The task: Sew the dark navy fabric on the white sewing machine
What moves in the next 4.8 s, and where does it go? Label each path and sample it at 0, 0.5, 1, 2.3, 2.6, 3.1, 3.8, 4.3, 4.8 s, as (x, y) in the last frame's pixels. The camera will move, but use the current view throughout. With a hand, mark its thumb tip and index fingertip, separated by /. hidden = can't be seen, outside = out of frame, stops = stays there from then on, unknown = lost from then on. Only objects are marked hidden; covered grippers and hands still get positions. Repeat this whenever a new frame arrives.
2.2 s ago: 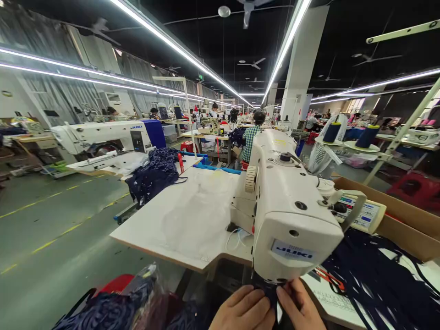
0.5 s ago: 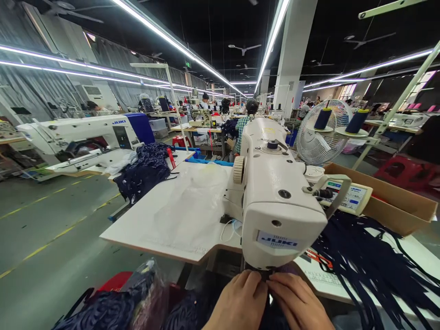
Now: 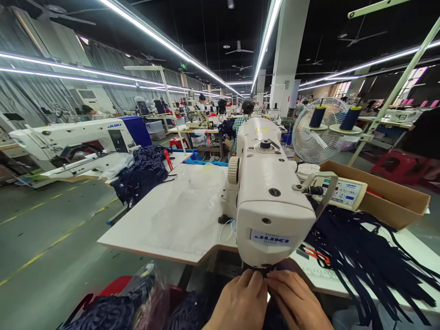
dark navy fabric piece: (268, 290) (272, 296) (271, 296) (256, 285) (254, 286) (254, 286) (257, 282) (258, 284) (266, 296)
left hand: (260, 285)/(263, 292) (256, 292)/(264, 289) (256, 290)/(267, 285) (257, 313)/(267, 305) (272, 327)/(271, 305) (265, 317)/(271, 305) (273, 325)/(270, 302) (264, 322)/(266, 297) (263, 290)/(261, 294)
right hand: (276, 294)/(266, 283) (277, 294)/(265, 283) (276, 294)/(266, 284) (268, 289)/(265, 290) (268, 288)/(268, 290) (275, 317)/(261, 294) (266, 276)/(268, 271) (266, 276)/(267, 261) (267, 274)/(267, 258)

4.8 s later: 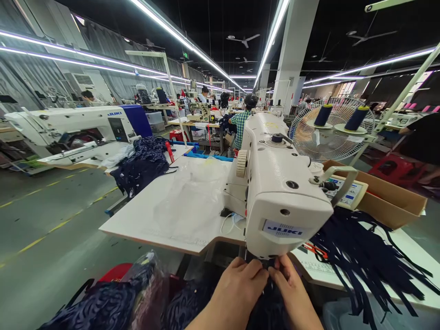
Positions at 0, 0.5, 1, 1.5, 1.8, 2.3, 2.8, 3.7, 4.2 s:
dark navy fabric piece: (269, 284) (267, 283) (268, 281) (267, 281) (263, 275) stops
left hand: (268, 278)/(264, 283) (270, 280)/(266, 283) (265, 294)/(267, 290) (262, 292)/(271, 286) (275, 317)/(272, 291) (262, 295)/(269, 285) (271, 309)/(267, 285) (263, 289)/(266, 286) (268, 300)/(267, 283)
right hand: (269, 264)/(269, 249) (265, 287)/(268, 258) (268, 282)/(270, 258) (272, 268)/(267, 254) (269, 269)/(269, 257) (269, 269)/(269, 257) (269, 266)/(270, 256) (275, 264)/(274, 266) (280, 278)/(275, 271)

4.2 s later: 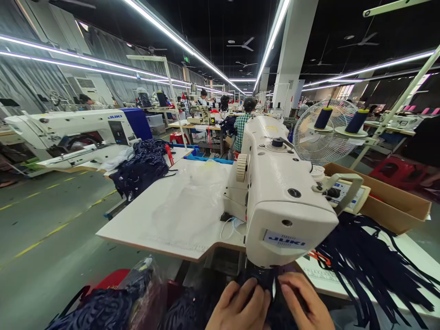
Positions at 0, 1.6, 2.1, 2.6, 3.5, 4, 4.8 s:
dark navy fabric piece: (263, 281) (262, 283) (270, 288) (274, 286) (265, 280) (262, 278) (259, 276)
left hand: (270, 313)/(268, 293) (268, 327)/(271, 302) (266, 286)/(266, 287) (272, 291)/(273, 285) (276, 320)/(273, 293) unknown

